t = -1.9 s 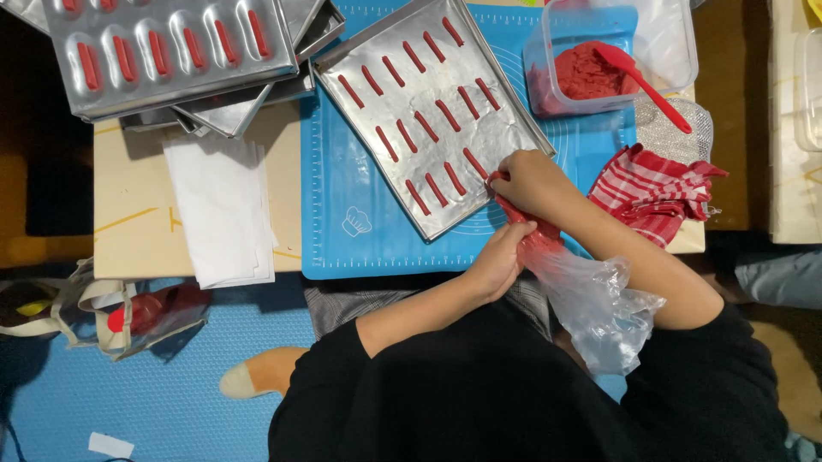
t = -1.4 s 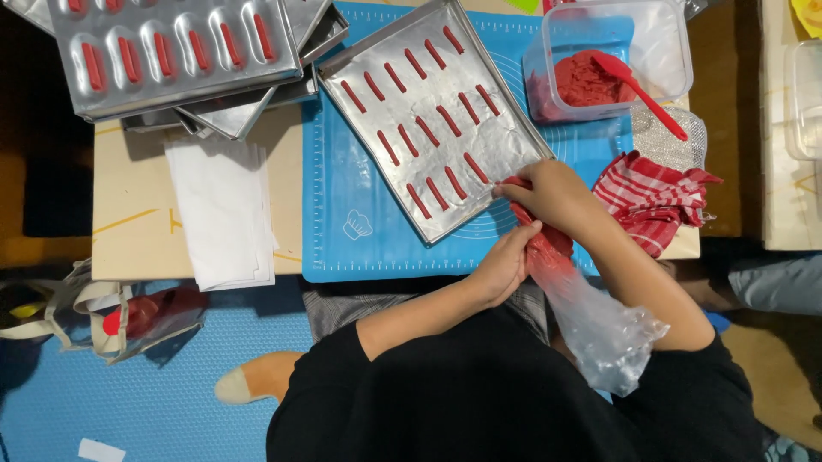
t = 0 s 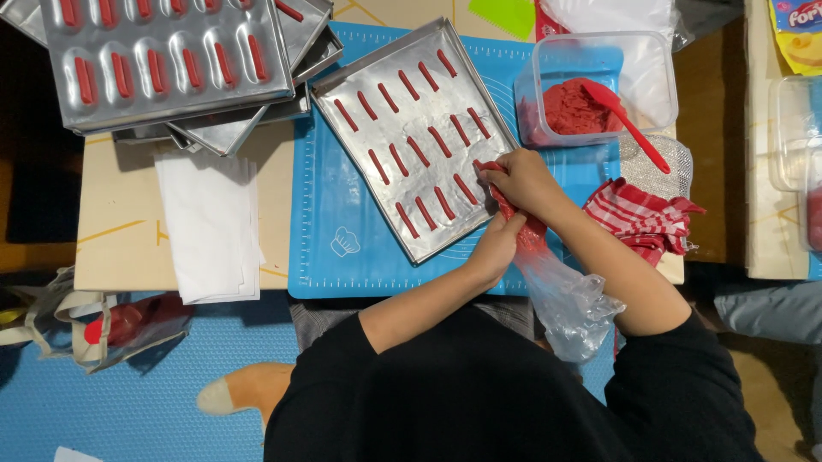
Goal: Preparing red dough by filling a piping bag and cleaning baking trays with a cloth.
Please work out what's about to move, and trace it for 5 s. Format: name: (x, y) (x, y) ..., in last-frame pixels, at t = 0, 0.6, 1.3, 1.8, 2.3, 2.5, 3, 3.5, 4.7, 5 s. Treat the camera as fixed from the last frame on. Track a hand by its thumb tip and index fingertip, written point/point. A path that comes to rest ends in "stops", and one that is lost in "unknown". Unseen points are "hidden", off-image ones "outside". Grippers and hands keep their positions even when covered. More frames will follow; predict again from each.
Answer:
clear piping bag with red dough: (537, 254) (537, 255) (541, 259) (542, 263) (544, 266) (545, 266) (549, 269) (549, 270) (539, 273) (534, 276)
left hand: (528, 213)/(535, 208) (528, 215)/(535, 208) (531, 220)/(536, 211) (534, 221)/(541, 209) (534, 225)/(539, 214) (535, 226)/(537, 216) (538, 230)/(542, 224) (540, 231)/(543, 225) (533, 233)/(537, 218) (531, 246)/(530, 219)
right hand: (484, 175)/(491, 183) (486, 178)/(490, 182) (494, 181)/(495, 188) (490, 180)/(498, 185) (494, 182)/(500, 187) (497, 183)/(502, 186) (501, 186)/(502, 188) (502, 190)/(503, 192) (588, 143)/(597, 143) (624, 153)/(637, 132)

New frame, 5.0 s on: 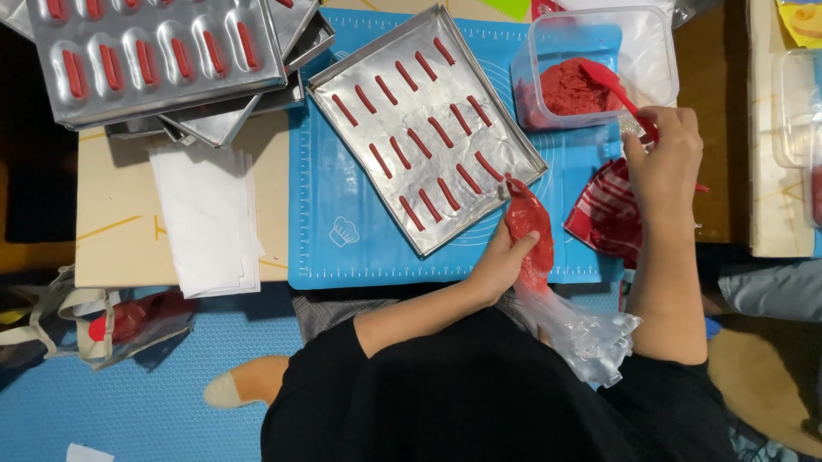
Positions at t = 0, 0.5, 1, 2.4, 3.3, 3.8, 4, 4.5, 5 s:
clear piping bag with red dough: (536, 267) (380, 247) (369, 246) stops
red silicone spatula: (625, 101) (695, 122) (556, 160) (593, 149) (552, 167) (551, 147) (546, 144) (541, 148) (540, 161)
left hand: (533, 237)/(531, 210) (374, 200)/(369, 175) (366, 204)/(370, 187) (367, 207)/(360, 181) (365, 205)/(371, 190) stops
right hand: (627, 139)/(640, 117) (735, 124)/(759, 119) (574, 154)/(583, 141) (620, 147)/(652, 131) (569, 159)/(583, 146) (567, 130)/(586, 123) (563, 126)/(576, 122) (561, 130)/(574, 124) (556, 145)/(570, 139)

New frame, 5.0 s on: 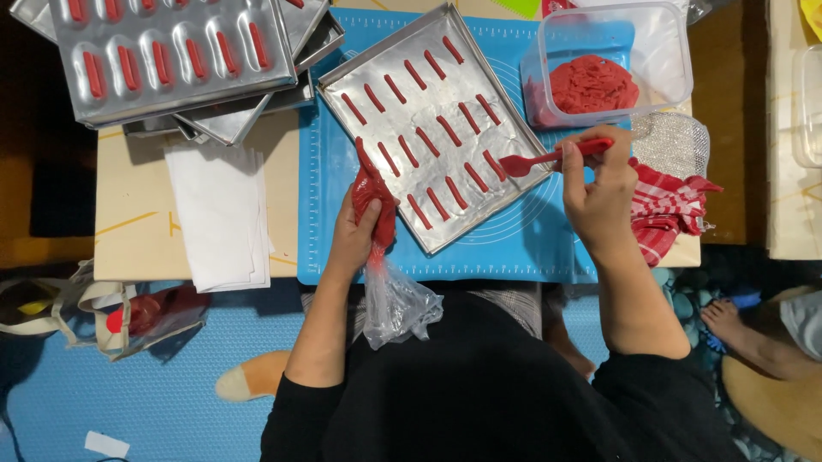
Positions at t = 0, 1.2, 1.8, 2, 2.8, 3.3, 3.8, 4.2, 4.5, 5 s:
clear piping bag with red dough: (379, 244) (357, 230) (507, 225) (514, 226) (555, 254) (540, 251) (541, 218) (528, 205) stops
red silicone spatula: (552, 157) (642, 93) stops
left hand: (373, 199)/(380, 188) (373, 202)/(339, 169) (521, 185)/(513, 183) (527, 201)/(518, 192) (533, 190)/(544, 198) (535, 179)/(533, 195) (518, 177)/(545, 179) (509, 174)/(531, 177) (507, 177)/(526, 182) (506, 177)/(525, 186)
right hand: (569, 140)/(584, 134) (669, 114)/(703, 106) (488, 209)/(506, 159) (491, 200)/(507, 170) (540, 186)/(534, 200) (537, 196)/(530, 213) (523, 195)/(535, 198) (515, 191)/(526, 190) (513, 196)/(522, 194) (512, 195)/(520, 200)

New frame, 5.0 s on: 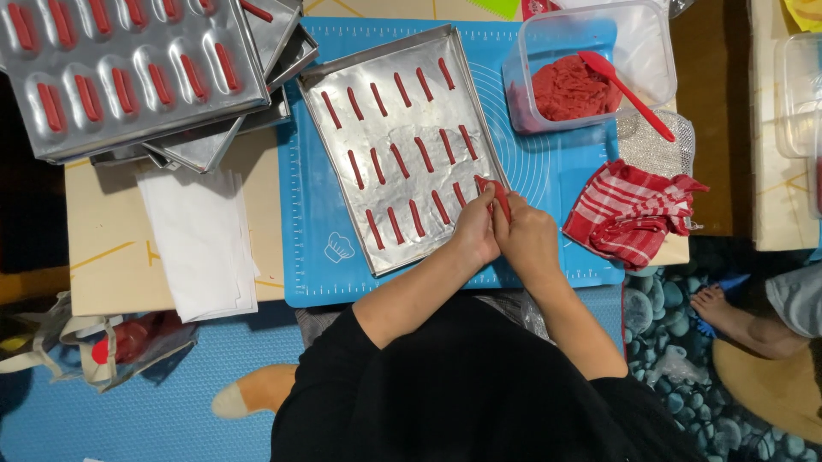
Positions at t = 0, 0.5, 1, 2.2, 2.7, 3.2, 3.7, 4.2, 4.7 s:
clear piping bag with red dough: (506, 212) (506, 213) (507, 213) (511, 225) (510, 229) (510, 233) (510, 239) (528, 277) (530, 280)
left hand: (489, 180)/(509, 189) (490, 183)/(509, 191) (489, 183)/(509, 189) (496, 192)/(515, 198) (495, 196)/(513, 206) (493, 203)/(513, 211) (494, 217)/(509, 222) (504, 228)/(517, 230) (497, 242)/(510, 241)
right hand: (495, 202)/(503, 206) (496, 203)/(503, 210) (496, 203)/(507, 214) (499, 215)/(510, 223) (498, 221)/(510, 225) (497, 228)/(510, 227) (500, 235)/(514, 240) (515, 238)/(535, 214) (624, 116)/(640, 91)

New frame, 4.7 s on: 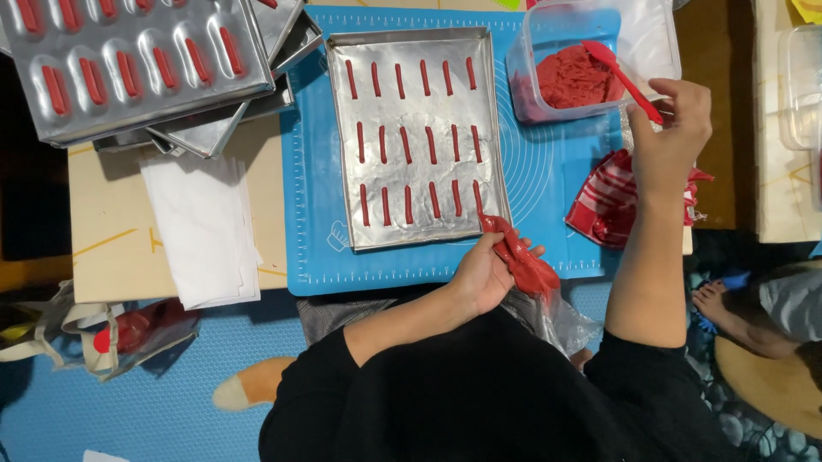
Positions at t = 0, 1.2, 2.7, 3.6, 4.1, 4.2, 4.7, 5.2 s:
clear piping bag with red dough: (534, 275) (528, 279) (342, 251) (360, 247) stops
red silicone spatula: (627, 82) (541, 195) (645, 85) (551, 151) (553, 178) (551, 178) (621, 156) (658, 94)
left hand: (502, 236)/(515, 236) (504, 244)/(520, 243) (351, 199)/(331, 176) (358, 191)/(343, 177) stops
right hand: (632, 110)/(649, 84) (567, 183)/(579, 176) (676, 77)/(691, 75) (569, 139)/(584, 131) (567, 167)/(581, 158) (563, 167)/(577, 157) (656, 143)/(682, 140) (674, 88)/(686, 83)

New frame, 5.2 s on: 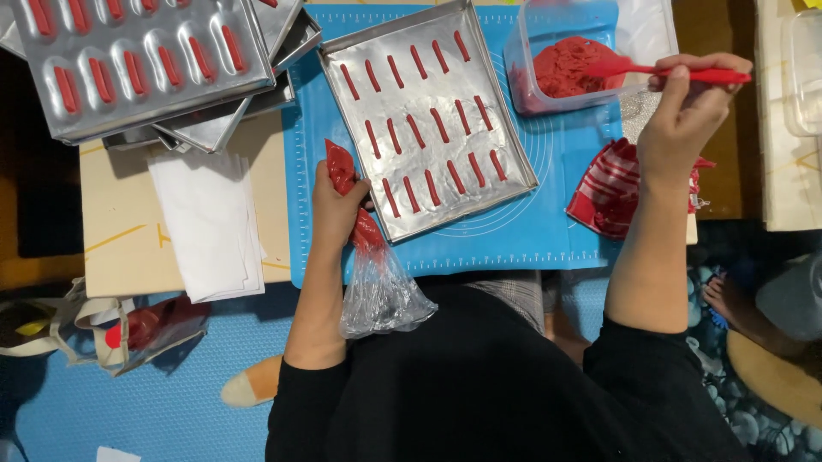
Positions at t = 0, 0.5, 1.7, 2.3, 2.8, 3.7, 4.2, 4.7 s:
clear piping bag with red dough: (367, 240) (368, 240) (368, 228) (358, 220) (356, 217) stops
red silicone spatula: (665, 72) (580, 174) (659, 58) stops
flat metal baking tray with dough strips: (426, 122) (426, 122) (426, 122) (426, 122) (426, 122) (435, 108) stops
stack of metal baking trays: (155, 50) (155, 50) (155, 50) (155, 50) (155, 50) (155, 50) (124, 7) (98, 21)
left hand: (366, 183)/(349, 167) (365, 180)/(349, 170) (365, 164)/(345, 148) (331, 162)/(321, 134) (332, 157)/(309, 135) (202, 127)/(216, 127) (209, 124)/(207, 118) (202, 146)/(193, 133)
right hand: (682, 65)/(694, 59) (590, 162)/(601, 169) (681, 62)/(702, 57) (604, 117)/(665, 100) (541, 150)/(554, 143) (533, 138)/(533, 137) stops

